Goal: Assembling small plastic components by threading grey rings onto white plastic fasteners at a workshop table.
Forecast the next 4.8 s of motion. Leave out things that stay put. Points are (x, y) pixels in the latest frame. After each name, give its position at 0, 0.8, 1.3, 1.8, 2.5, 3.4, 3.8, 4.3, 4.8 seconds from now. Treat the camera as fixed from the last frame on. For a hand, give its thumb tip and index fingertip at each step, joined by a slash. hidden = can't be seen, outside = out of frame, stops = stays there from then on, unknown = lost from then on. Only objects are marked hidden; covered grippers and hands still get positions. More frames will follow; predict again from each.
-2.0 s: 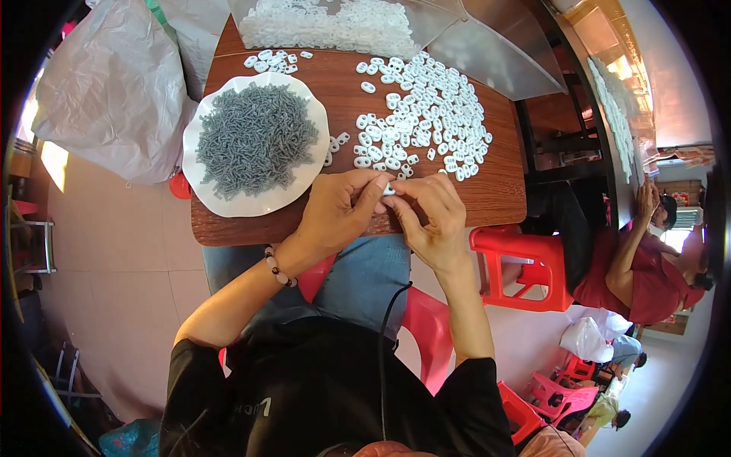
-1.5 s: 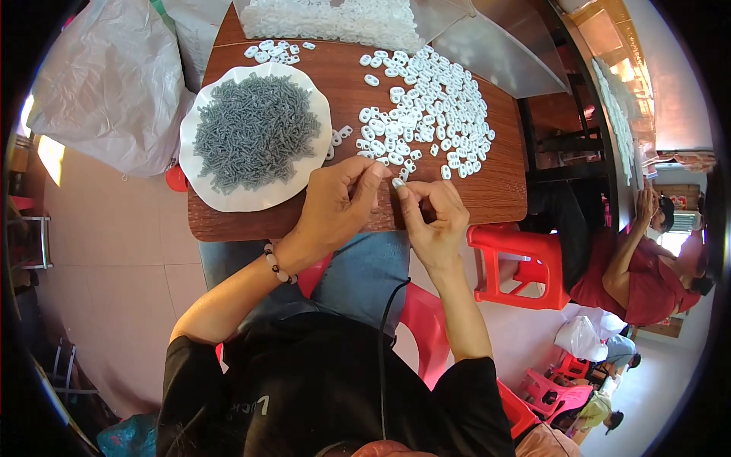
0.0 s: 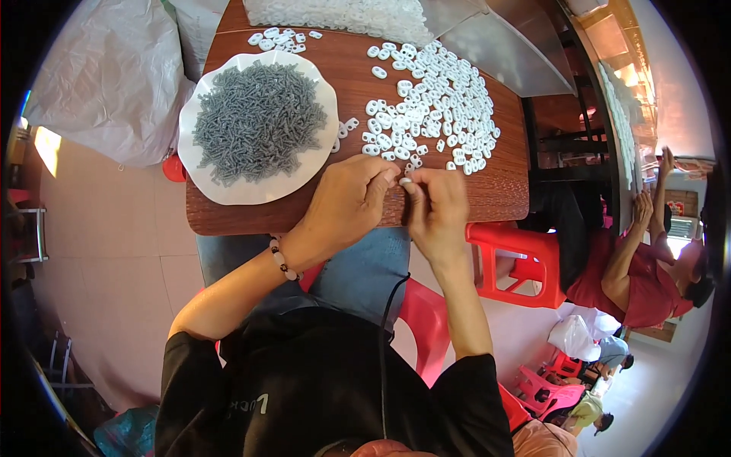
left hand: (389, 174)/(391, 174) (400, 194)/(407, 177) (398, 191)/(405, 178) (400, 189)/(404, 181) (391, 184)/(391, 180) (389, 178)/(393, 176) (394, 189)/(396, 181) (389, 181)/(388, 179) (392, 187)/(388, 187)
right hand: (424, 181)/(426, 180) (415, 188)/(415, 186) (414, 188)/(414, 186) (419, 191)/(423, 186) (407, 190)/(412, 187) (428, 188)/(430, 188) (408, 200)/(417, 197) (573, 143)/(572, 133) (619, 145)/(616, 129)

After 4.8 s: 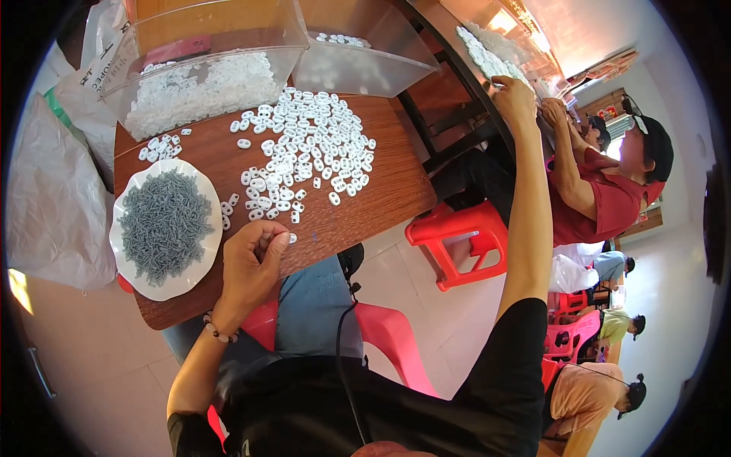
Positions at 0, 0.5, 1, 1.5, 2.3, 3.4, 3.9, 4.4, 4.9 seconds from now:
white oval plastic fastener: (291, 238) (294, 237) (292, 226) (286, 218) (298, 224) (297, 231) (296, 228) (296, 229) (302, 233)
thin wooden toothpick: hidden hidden hidden (356, 205) (315, 227) (311, 222) (312, 223) (303, 238) (311, 232)
left hand: (286, 237)/(284, 237) (287, 235)/(286, 236) (284, 227)/(285, 227) (274, 223)/(284, 216) (286, 230)/(295, 222) (285, 230)/(295, 221) (287, 230)/(295, 220) stops
right hand: (502, 91)/(494, 79) (500, 92)/(496, 86) (493, 100)/(500, 98) (387, 182)/(386, 188) (324, 220)/(330, 220) (318, 213)/(323, 214) (324, 219)/(334, 218) (314, 237)/(321, 240) (320, 231)/(330, 232)

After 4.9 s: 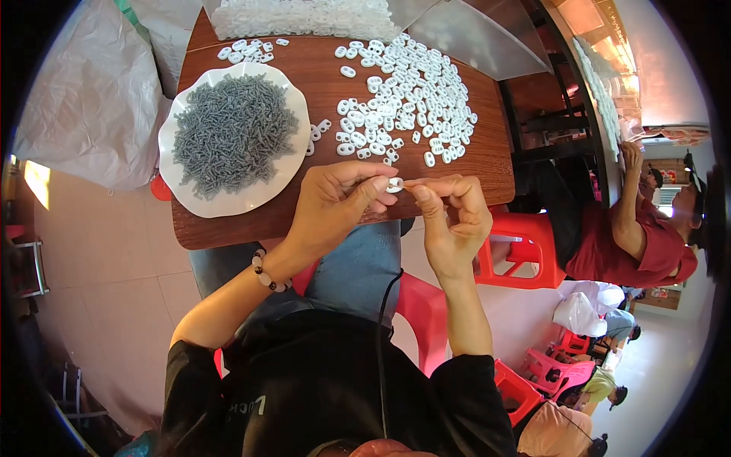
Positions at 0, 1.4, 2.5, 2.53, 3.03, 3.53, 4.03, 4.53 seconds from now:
white oval plastic fastener: (394, 185) (394, 184) (374, 173) (374, 173) (381, 175) (385, 181) (388, 174) (392, 170)
left hand: (383, 180)/(393, 172) (387, 179)/(389, 191) (366, 164)/(374, 181) (366, 163)/(374, 181) (367, 165)/(375, 183) (379, 174)/(382, 197) (383, 182)/(386, 186) (381, 187)/(385, 188)
right hand: (418, 189)/(428, 194) (413, 164)/(415, 170) (609, 130)/(612, 130) (606, 129)/(609, 130) (564, 124)/(557, 112) (392, 182)/(388, 168) (396, 176)/(394, 162) (401, 170)/(399, 158)

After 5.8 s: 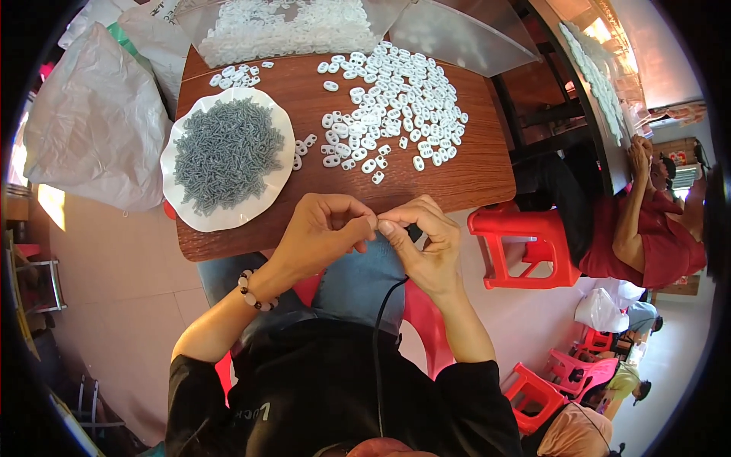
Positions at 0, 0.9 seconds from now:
left hand: (372, 223)/(375, 228) (335, 225)/(337, 229)
right hand: (381, 225)/(383, 218) (381, 181)/(388, 174)

